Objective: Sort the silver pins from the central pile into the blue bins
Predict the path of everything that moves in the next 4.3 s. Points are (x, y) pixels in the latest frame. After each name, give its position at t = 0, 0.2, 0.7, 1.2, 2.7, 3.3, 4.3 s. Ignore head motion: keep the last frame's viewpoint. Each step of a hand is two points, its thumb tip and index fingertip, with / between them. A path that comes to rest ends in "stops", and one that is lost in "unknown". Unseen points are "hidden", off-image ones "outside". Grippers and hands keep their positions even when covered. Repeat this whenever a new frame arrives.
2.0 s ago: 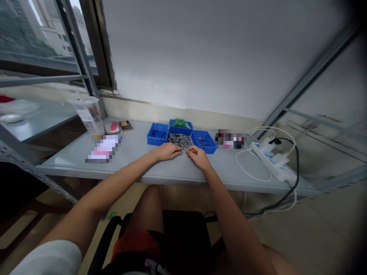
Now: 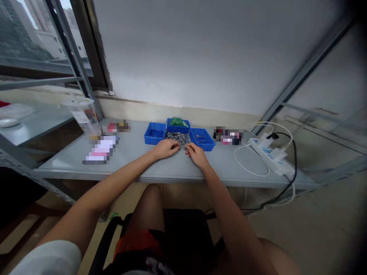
right hand: (187, 147)/(184, 148) (189, 145)/(186, 147) (188, 146)/(186, 147) (183, 151)/(181, 152) (190, 152)/(186, 152) (196, 144)/(200, 133) (189, 151)/(186, 150)

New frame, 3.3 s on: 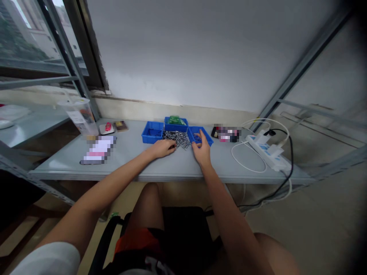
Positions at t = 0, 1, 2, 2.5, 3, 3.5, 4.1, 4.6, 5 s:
left hand: (175, 149)/(176, 148) (176, 148)/(175, 148) (176, 153)/(178, 152) (177, 149)/(179, 149) (178, 152)/(182, 152) (178, 156)/(178, 157) (178, 156)/(177, 157) (175, 159)/(174, 160) (174, 158)/(174, 159)
right hand: (194, 142)/(198, 131) (187, 149)/(184, 148) (181, 152)/(178, 153) (183, 149)/(181, 150) (180, 155)/(179, 158) (179, 155)/(179, 160) (181, 154)/(181, 162) (180, 157)/(177, 155) (181, 156)/(179, 158)

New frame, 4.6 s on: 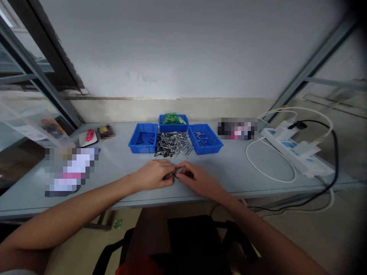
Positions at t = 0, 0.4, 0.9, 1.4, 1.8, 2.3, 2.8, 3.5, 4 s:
dark metal pin: (174, 173) (176, 171) (177, 168) (179, 168) (178, 168) (177, 173) (177, 170) (178, 164) (176, 160)
left hand: (172, 177)/(171, 178) (172, 175)/(171, 176) (175, 171)/(177, 169) (177, 171)/(181, 169) (178, 172)/(177, 171) (178, 177)/(176, 177) (179, 176)/(176, 176) (177, 168)/(177, 169) (176, 163)/(177, 160)
right hand: (178, 175)/(175, 171) (180, 173)/(178, 175) (181, 171)/(179, 173) (180, 171)/(179, 175) (181, 169)/(179, 172) (179, 175)/(177, 176) (180, 172)/(177, 174) (182, 164)/(179, 165) (179, 161)/(177, 163)

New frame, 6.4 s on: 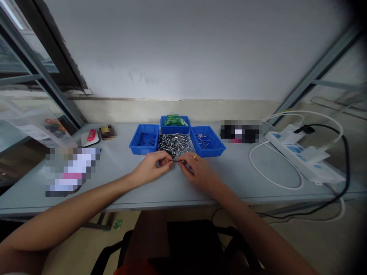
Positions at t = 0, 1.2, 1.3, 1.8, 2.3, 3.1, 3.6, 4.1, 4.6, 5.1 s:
silver pin: hidden hidden hidden hidden hidden (172, 166) (175, 166) (174, 163) (173, 165) (175, 159)
left hand: (172, 163)/(172, 164) (173, 161)/(173, 159) (173, 161)/(173, 160) (151, 138)/(151, 133) (170, 167)/(173, 162) (167, 166)/(167, 167) (172, 169)/(173, 170) (172, 167)/(174, 167) (173, 168)/(173, 165) (172, 163)/(172, 162)
right hand: (181, 164)/(177, 162) (181, 165)/(176, 164) (181, 164)/(176, 164) (185, 164)/(183, 163) (179, 167)/(175, 164) (175, 172)/(176, 172) (175, 171)/(176, 172) (177, 167)/(174, 164) (177, 168)/(175, 168) (181, 161)/(179, 161)

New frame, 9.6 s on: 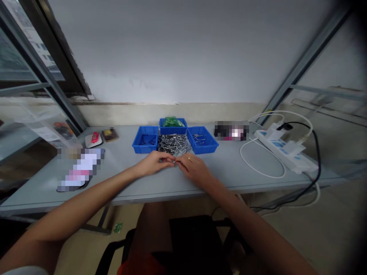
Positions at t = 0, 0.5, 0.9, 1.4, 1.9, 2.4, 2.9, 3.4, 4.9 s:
left hand: (174, 164)/(176, 161) (174, 161)/(175, 161) (172, 161)/(173, 162) (170, 162)/(170, 162) (171, 161)/(171, 162) (170, 158)/(170, 160) (170, 159)/(172, 154) (169, 163)/(172, 160) (172, 164)/(174, 163)
right hand: (178, 163)/(175, 163) (179, 162)/(178, 162) (178, 163)/(177, 162) (178, 161)/(177, 158) (180, 158)/(177, 158) (182, 160)/(177, 157) (194, 148)/(192, 144) (181, 161)/(178, 159) (188, 159)/(181, 158)

